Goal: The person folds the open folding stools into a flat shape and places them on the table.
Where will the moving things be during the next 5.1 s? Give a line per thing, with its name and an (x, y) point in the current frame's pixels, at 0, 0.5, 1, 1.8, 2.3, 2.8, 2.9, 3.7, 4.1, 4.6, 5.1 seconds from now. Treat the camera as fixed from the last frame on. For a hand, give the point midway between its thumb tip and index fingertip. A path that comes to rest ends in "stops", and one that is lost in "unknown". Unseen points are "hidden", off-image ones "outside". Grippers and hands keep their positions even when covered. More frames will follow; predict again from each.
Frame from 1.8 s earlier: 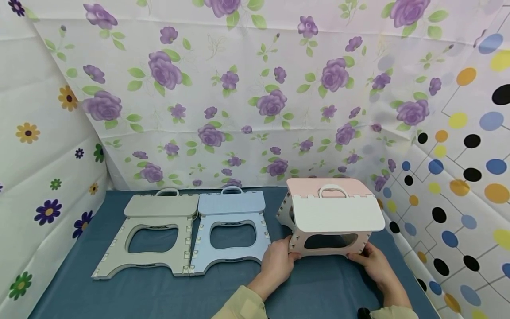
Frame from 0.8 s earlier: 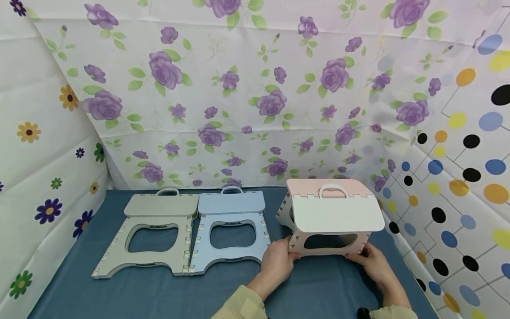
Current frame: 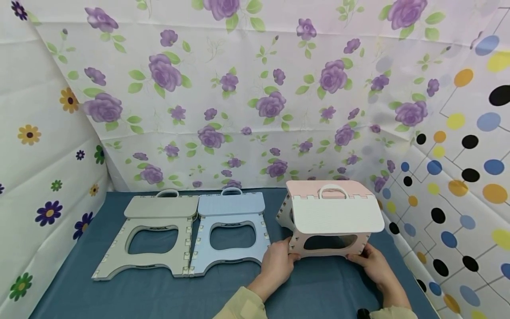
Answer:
pink and white folding stool: (331, 221) (332, 220) (332, 221) (332, 221) (332, 222) (332, 223) (332, 223) (335, 228) stops

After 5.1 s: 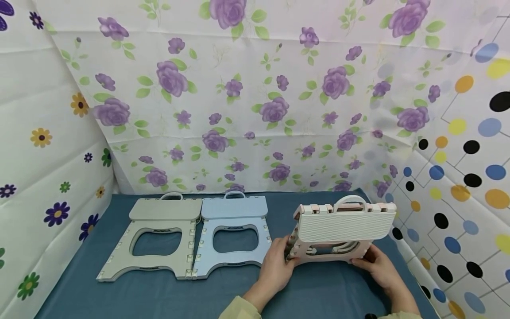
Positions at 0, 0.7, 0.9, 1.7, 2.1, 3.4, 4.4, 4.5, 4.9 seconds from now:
pink and white folding stool: (339, 234) (340, 235) (339, 233) (332, 224) (329, 222) (318, 230) stops
left hand: (293, 243) (293, 249) (293, 249) (293, 246) (294, 246) (289, 240) (291, 257) stops
right hand: (346, 246) (346, 249) (346, 248) (348, 246) (350, 246) (353, 250) (350, 257) stops

